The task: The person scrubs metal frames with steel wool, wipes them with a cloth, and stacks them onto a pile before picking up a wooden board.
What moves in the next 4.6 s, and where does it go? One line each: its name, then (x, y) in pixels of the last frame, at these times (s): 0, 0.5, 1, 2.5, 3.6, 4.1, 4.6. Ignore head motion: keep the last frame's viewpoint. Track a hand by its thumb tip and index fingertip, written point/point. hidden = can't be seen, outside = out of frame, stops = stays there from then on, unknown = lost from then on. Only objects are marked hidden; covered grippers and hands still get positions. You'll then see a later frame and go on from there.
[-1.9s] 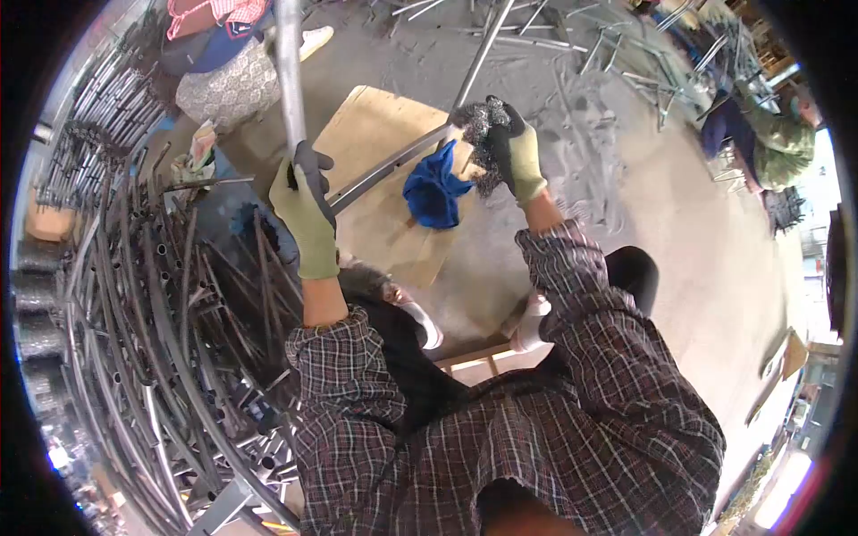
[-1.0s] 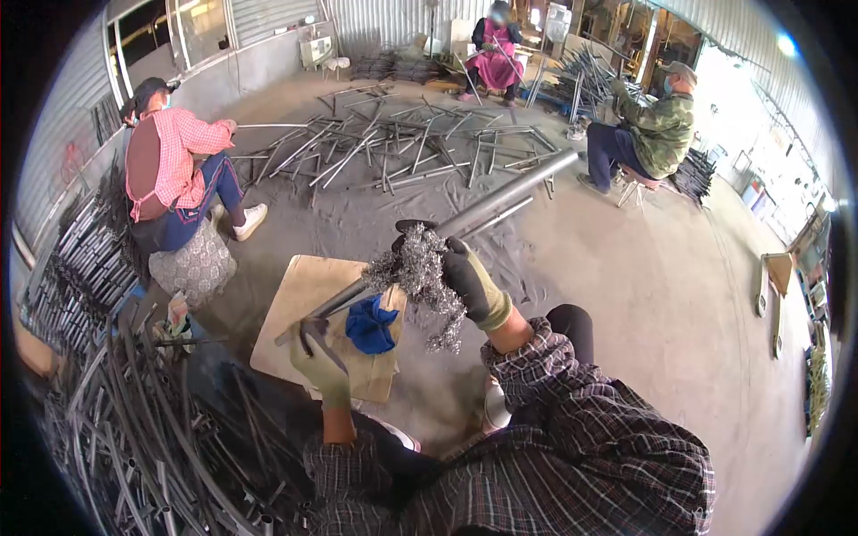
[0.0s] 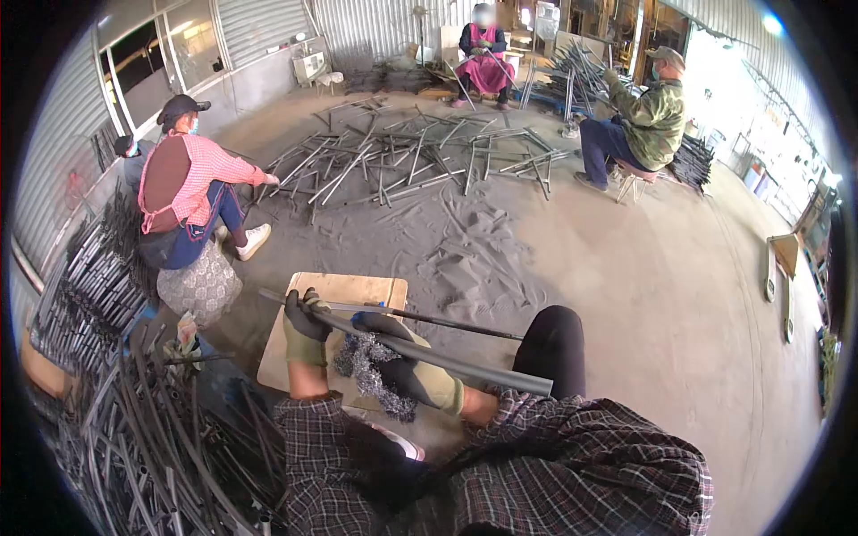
H-shaped metal tube frame: (351, 307) (340, 283) (319, 287) (322, 313) (335, 309) (334, 308) (322, 311)
steel wool scrubber: (369, 368) (371, 405) (353, 397) (325, 309) (373, 301) (325, 309) (327, 308)
left hand: (293, 288)/(306, 286) (301, 279)/(315, 283) (277, 295)/(287, 302) (283, 340)/(296, 344) (285, 332)/(296, 339) (282, 334)/(294, 340) (279, 340)/(291, 345)
right hand: (385, 359)/(365, 324) (376, 408)/(353, 385) (369, 400)/(342, 379) (322, 304)/(323, 297) (364, 304)/(367, 296) (331, 318)/(332, 299) (331, 310)/(330, 303)

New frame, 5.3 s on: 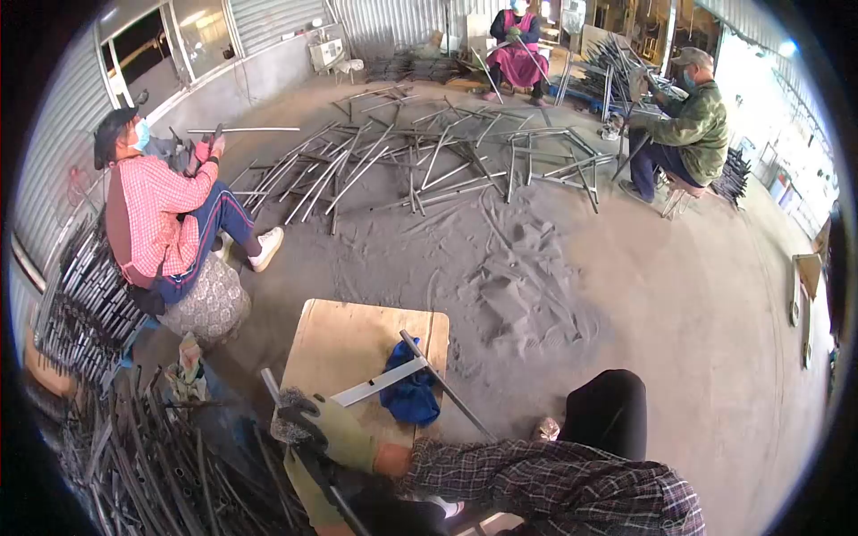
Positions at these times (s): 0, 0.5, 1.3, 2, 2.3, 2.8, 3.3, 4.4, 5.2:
H-shaped metal tube frame: (369, 389) (365, 392) (367, 390) (561, 374) (578, 353) (545, 359) (550, 351) (505, 358) (489, 364)
steel wool scrubber: (290, 418) (307, 411) (459, 378) (541, 318) (553, 339) (607, 315) (521, 394) (589, 316) (521, 356)
left hand: (292, 436)/(309, 438) (303, 440)/(313, 436) (307, 432)/(320, 434) (423, 443)/(409, 412) (482, 412)/(461, 378) (457, 410)/(452, 402) (450, 397)/(455, 397) (407, 407)/(417, 406) (389, 408)/(397, 400)
right hand: (316, 415)/(309, 397) (331, 415)/(324, 393) (458, 367)/(456, 365) (558, 304)/(536, 292) (570, 315)/(556, 306) (619, 314)/(618, 306) (535, 400)/(544, 371) (589, 324)/(597, 305) (546, 350)/(551, 327)

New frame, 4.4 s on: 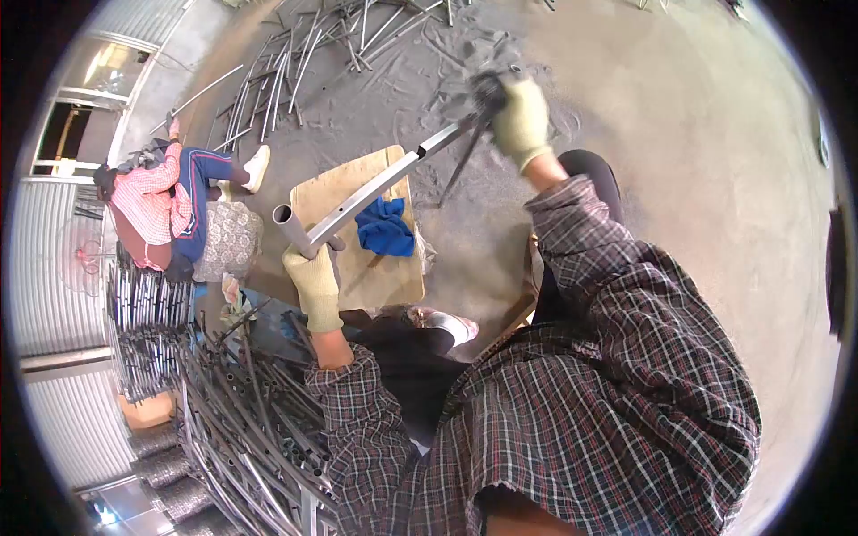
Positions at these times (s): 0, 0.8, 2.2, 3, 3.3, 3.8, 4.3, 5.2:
H-shaped metal tube frame: (406, 162) (402, 173) (404, 149) (395, 170) (411, 152) (412, 160) (395, 177) (388, 176)
steel wool scrubber: (488, 94) (410, 154) (415, 136) (468, 105) (357, 179) (383, 174) (438, 134) (475, 125)
left hand: (322, 237)/(330, 232) (315, 243)/(319, 233) (337, 214)/(348, 214) (322, 245)/(328, 241) (327, 236)/(332, 234) (332, 229)/(340, 226) (320, 244)/(323, 235) (308, 243)/(312, 234)
right hand: (493, 101)/(492, 79) (442, 141)/(434, 116) (416, 149)/(404, 125) (466, 112)/(462, 94) (396, 184)/(376, 162) (404, 181)/(387, 153) (436, 140)/(428, 123) (488, 118)/(487, 104)

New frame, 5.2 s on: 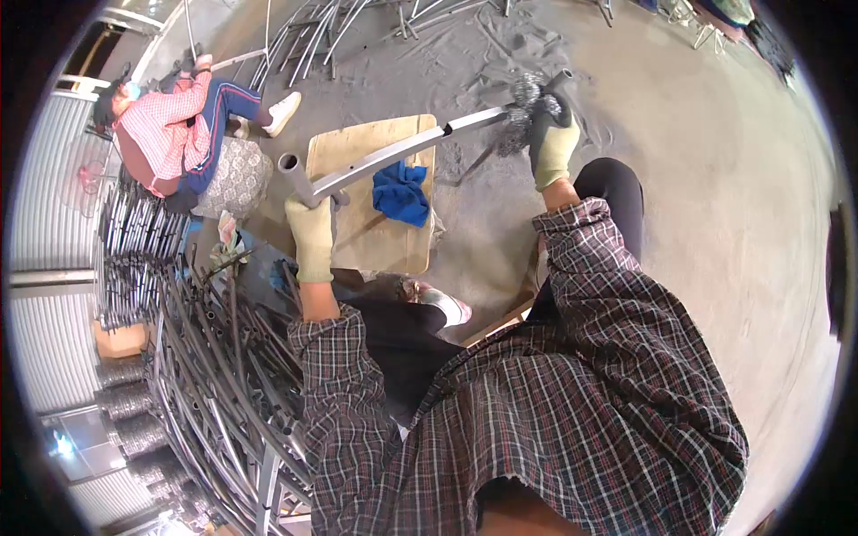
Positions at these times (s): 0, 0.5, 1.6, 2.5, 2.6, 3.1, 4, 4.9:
H-shaped metal tube frame: (429, 137) (467, 133) (475, 143) (424, 99) (391, 100) (352, 105) (343, 112) (356, 116)
steel wool scrubber: (527, 110) (506, 121) (552, 104) (536, 109) (512, 133) (349, 211) (356, 212) (356, 212)
blue cloth: (401, 192) (401, 192) (401, 192) (401, 192) (401, 192) (401, 192) (313, 144) (383, 109)
left hand: (328, 187)/(335, 178) (373, 167)/(383, 168) (359, 173)/(368, 174) (330, 166)/(343, 172) (316, 176)/(328, 178) (294, 166)/(304, 167) (302, 167)/(309, 167) (318, 173)/(328, 173)
right hand: (542, 106)/(543, 92) (512, 114)/(506, 94) (555, 107)/(544, 96) (532, 102)/(530, 87) (522, 119)/(519, 108) (353, 222)/(347, 194) (336, 146)/(323, 114) (389, 116)/(363, 92)

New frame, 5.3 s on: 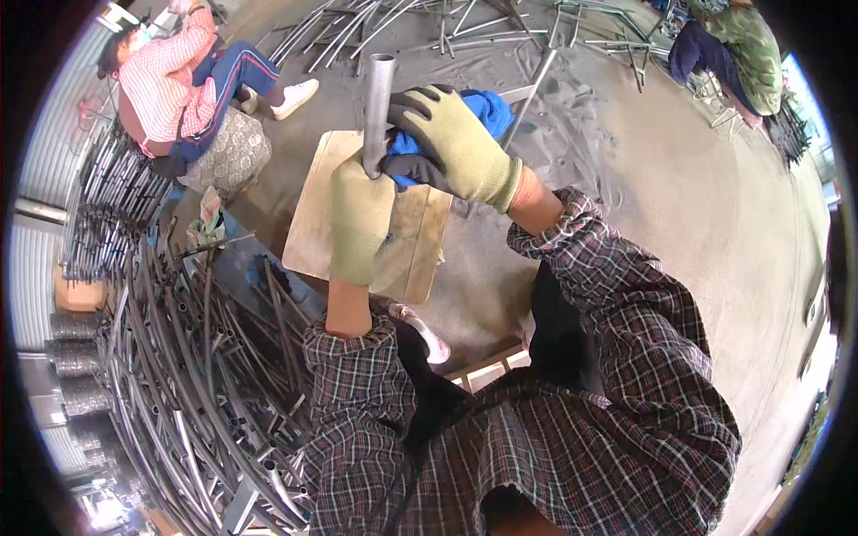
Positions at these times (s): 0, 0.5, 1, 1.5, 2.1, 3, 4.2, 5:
H-shaped metal tube frame: (456, 127) (432, 106) (443, 119) (448, 116) (458, 125) (443, 114) outside (440, 238)
blue cloth: (456, 127) (499, 80) (480, 88) (502, 109) (475, 120) (503, 116) (428, 82) (517, 277)
left hand: (380, 169)/(386, 153) (353, 175)/(371, 168) (362, 180)/(377, 165) (350, 189)/(365, 185) (351, 191)/(365, 187) (349, 193)/(361, 195) (464, 278)/(458, 252) (408, 224)/(517, 232)
right hand: (399, 163)/(381, 115) (528, 75)/(530, 48) (473, 115)/(463, 85) (502, 108)/(493, 83) (479, 136)/(457, 100) (516, 112)/(502, 99) (480, 168)/(460, 118) (550, 267)/(540, 250)

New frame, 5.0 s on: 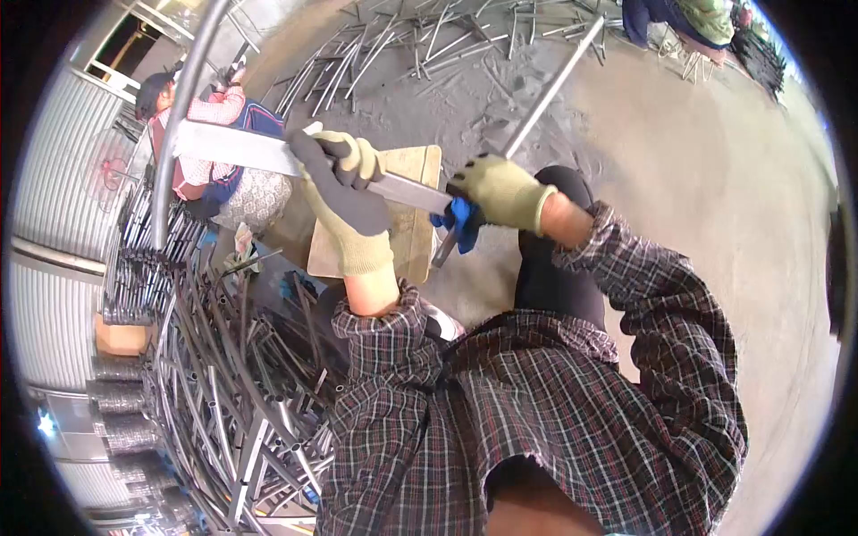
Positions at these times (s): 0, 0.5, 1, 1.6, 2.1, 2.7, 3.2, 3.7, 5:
H-shaped metal tube frame: (349, 174) (365, 169) (397, 256) (363, 278) (345, 306) (325, 306) (322, 298) (313, 246) (302, 206)
blue cloth: (460, 221) (477, 183) (535, 113) (606, 103) (630, 126) (655, 106) (635, 114) (620, 105) (478, 292)
left hand: (291, 145)/(340, 141) (248, 174)/(301, 146) (282, 254)/(341, 269) (252, 261)/(301, 283) (247, 278)/(285, 303) (220, 288)/(261, 308) (224, 311)/(262, 315) (183, 281)/(239, 272) (159, 231)/(193, 228)
right hand: (475, 202)/(462, 190) (480, 175)/(467, 173) (545, 100)/(534, 101) (612, 97)/(588, 95) (638, 126)/(616, 122) (647, 102)/(646, 98) (623, 115)/(621, 92) (603, 102)/(597, 91) (494, 314)/(473, 289)

